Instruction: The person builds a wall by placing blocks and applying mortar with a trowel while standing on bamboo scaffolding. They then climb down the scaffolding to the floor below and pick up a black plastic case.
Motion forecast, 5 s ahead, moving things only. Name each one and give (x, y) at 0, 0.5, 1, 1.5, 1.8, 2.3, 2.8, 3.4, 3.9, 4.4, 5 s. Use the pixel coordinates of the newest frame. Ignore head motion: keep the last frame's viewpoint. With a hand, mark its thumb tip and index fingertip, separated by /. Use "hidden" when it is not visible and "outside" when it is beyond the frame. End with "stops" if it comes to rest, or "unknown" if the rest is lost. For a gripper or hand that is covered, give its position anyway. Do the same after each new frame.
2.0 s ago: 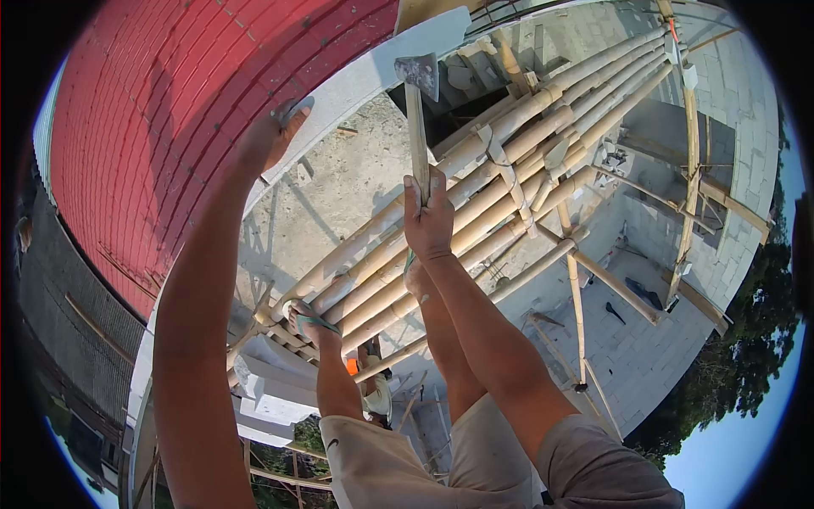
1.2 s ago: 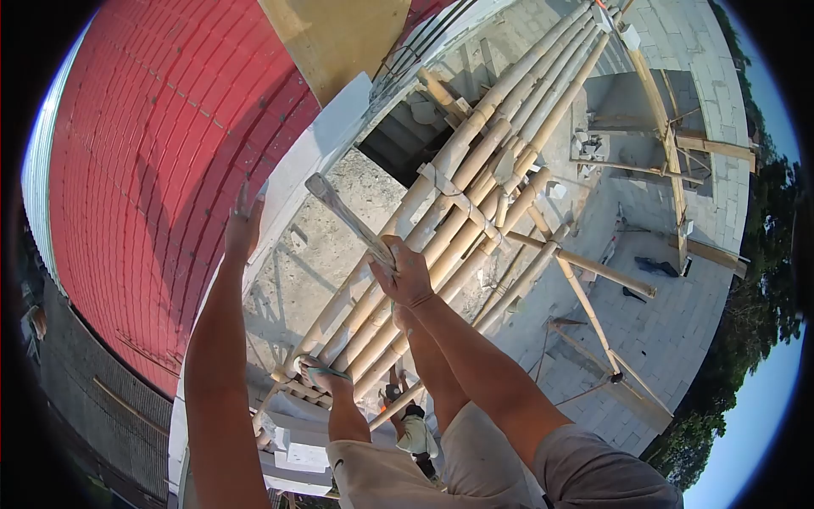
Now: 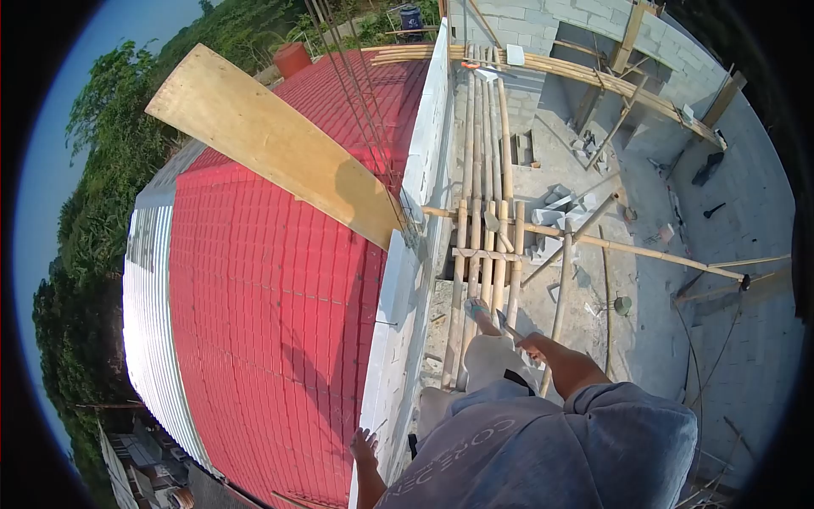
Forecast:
hatchet with wooden handle: (516, 336) (538, 353) (532, 339) (550, 347) (555, 338) (576, 311) (547, 303) (531, 314) (501, 310) (495, 322) (528, 337)
left hand: (358, 425)/(360, 425) (386, 453)/(391, 452) (388, 458)/(391, 455) (404, 468)/(408, 465) (417, 472)/(421, 469) (449, 467)/(455, 467) (435, 468)/(440, 465) (443, 483)/(447, 479) stops
right hand: (514, 343)/(520, 348) (529, 359)/(538, 365) (527, 345)/(539, 351) (550, 357)/(565, 357) (559, 348)/(574, 348) (577, 319)/(591, 316) (549, 314)/(563, 314) (517, 324)/(529, 317) (503, 317)/(514, 311) (500, 329)/(513, 327) (528, 343)/(541, 347)

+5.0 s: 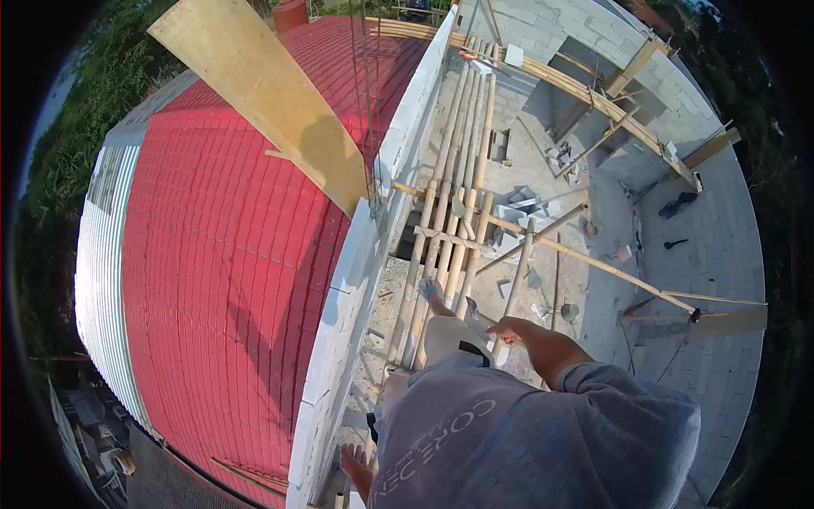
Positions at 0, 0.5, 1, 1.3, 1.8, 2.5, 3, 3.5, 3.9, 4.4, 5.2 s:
hatchet with wooden handle: (485, 322) (495, 338) (499, 360) (493, 355) (491, 322) (509, 353) (515, 364) (511, 350) (538, 300) (546, 338) (562, 225)
right hand: (484, 328)/(496, 334) (487, 342)/(499, 349) (493, 365)/(499, 372) (487, 360)/(498, 368) (487, 331)/(499, 338) (502, 356)/(505, 368) (508, 366)/(511, 370) (504, 349)/(503, 359) (532, 293)/(532, 303) (541, 325)/(538, 337) (555, 221)/(556, 231)

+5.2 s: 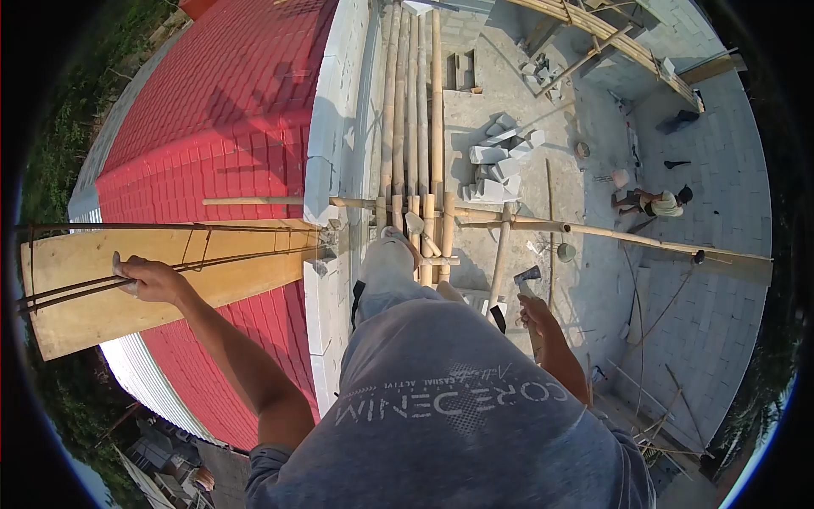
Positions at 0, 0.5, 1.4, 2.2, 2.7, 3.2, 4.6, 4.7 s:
hatchet with wooden handle: (528, 295) (514, 275) (501, 213) (494, 123) (497, 111) (494, 103) (499, 101) (499, 96)
left hand: (117, 265)/(122, 248) (115, 267)/(123, 252) (113, 253)/(121, 238) (108, 249)/(104, 276) (99, 168)/(78, 212) (171, 59)/(147, 82) (288, 133)/(285, 147) (287, 136)/(284, 149)
right hand: (519, 293)/(521, 302) (502, 275)/(505, 283) (491, 221)/(498, 228) (486, 127)/(493, 136) (488, 113)/(494, 120) (487, 103)/(492, 113) (495, 91)/(493, 105) (497, 88)/(493, 101)

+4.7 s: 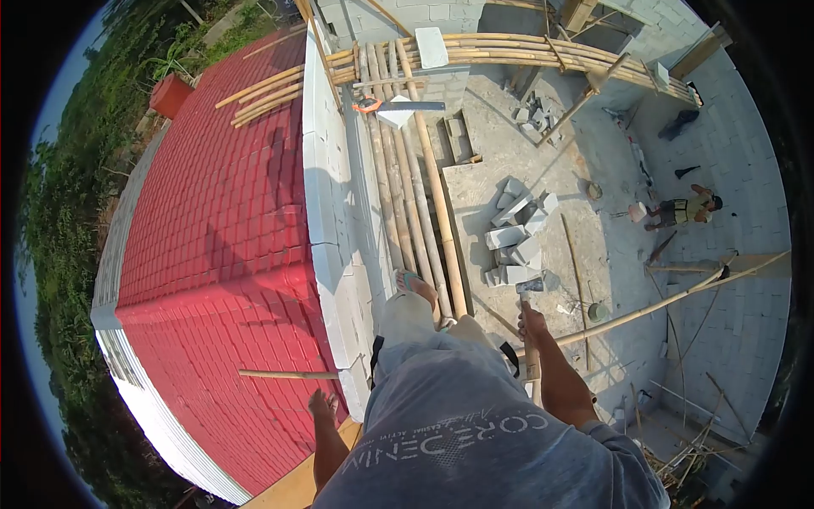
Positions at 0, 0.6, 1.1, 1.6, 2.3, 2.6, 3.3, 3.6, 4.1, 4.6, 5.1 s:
hatchet with wooden handle: (527, 308) (524, 281) (510, 256) (502, 197) (497, 143) (473, 91) (458, 77) (449, 67) (430, 8) outside outside
left hand: (316, 387)/(316, 389) (286, 363)/(285, 365) (234, 292)/(229, 290) (236, 167)/(228, 169) (274, 202)/(274, 209) (279, 164)/(272, 173) (280, 117)/(272, 128) (287, 105)/(279, 116) outside/(291, 4) outside outside
right hand: (523, 297)/(520, 314) (517, 264)/(516, 281) (502, 244)/(502, 261) (497, 185)/(494, 200) (490, 133)/(491, 146) (466, 81)/(466, 92) (454, 75)/(453, 85) (445, 66)/(445, 72) (423, 5)/(427, 11) outside outside

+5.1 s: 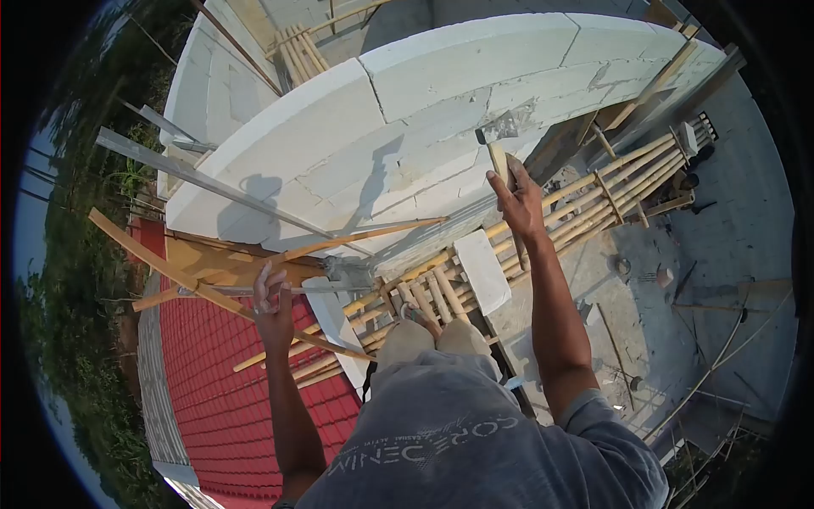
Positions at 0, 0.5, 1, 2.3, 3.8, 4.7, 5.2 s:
hatchet with wooden handle: (504, 178) (349, 66) (340, 72) hidden hidden hidden hidden
left hand: (285, 280)/(267, 259) (307, 305)/(290, 287) (366, 393)/(358, 395) (448, 402)/(452, 400) (459, 376)/(467, 372) (441, 400)/(449, 404) (444, 396)/(453, 400)
right hand: (492, 171)/(501, 154) (337, 77)/(325, 58) (328, 87)/(325, 68) (335, 302)/(335, 298) (379, 318)/(376, 315) (407, 314)/(396, 317) (407, 308)/(397, 311)

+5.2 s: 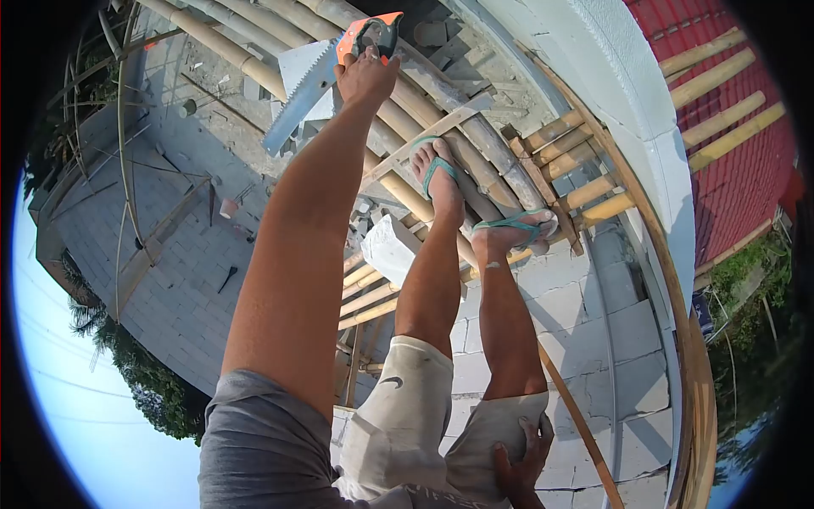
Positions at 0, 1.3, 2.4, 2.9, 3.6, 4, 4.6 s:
hand saw with orange handle: (326, 76) (377, 140) stops
small white block offcut: (309, 79) (311, 77) (316, 68) (747, 142) (725, 400) (720, 383) (723, 371)
left hand: (399, 58)/(374, 49) (310, 95)/(331, 112) (297, 62)/(293, 72) unknown
right hand: (498, 446)/(524, 421) (500, 449)/(529, 419) (495, 453)/(519, 425) (573, 387)/(564, 377) (656, 330)/(653, 320) (663, 335)/(665, 334) (665, 343)/(673, 347)

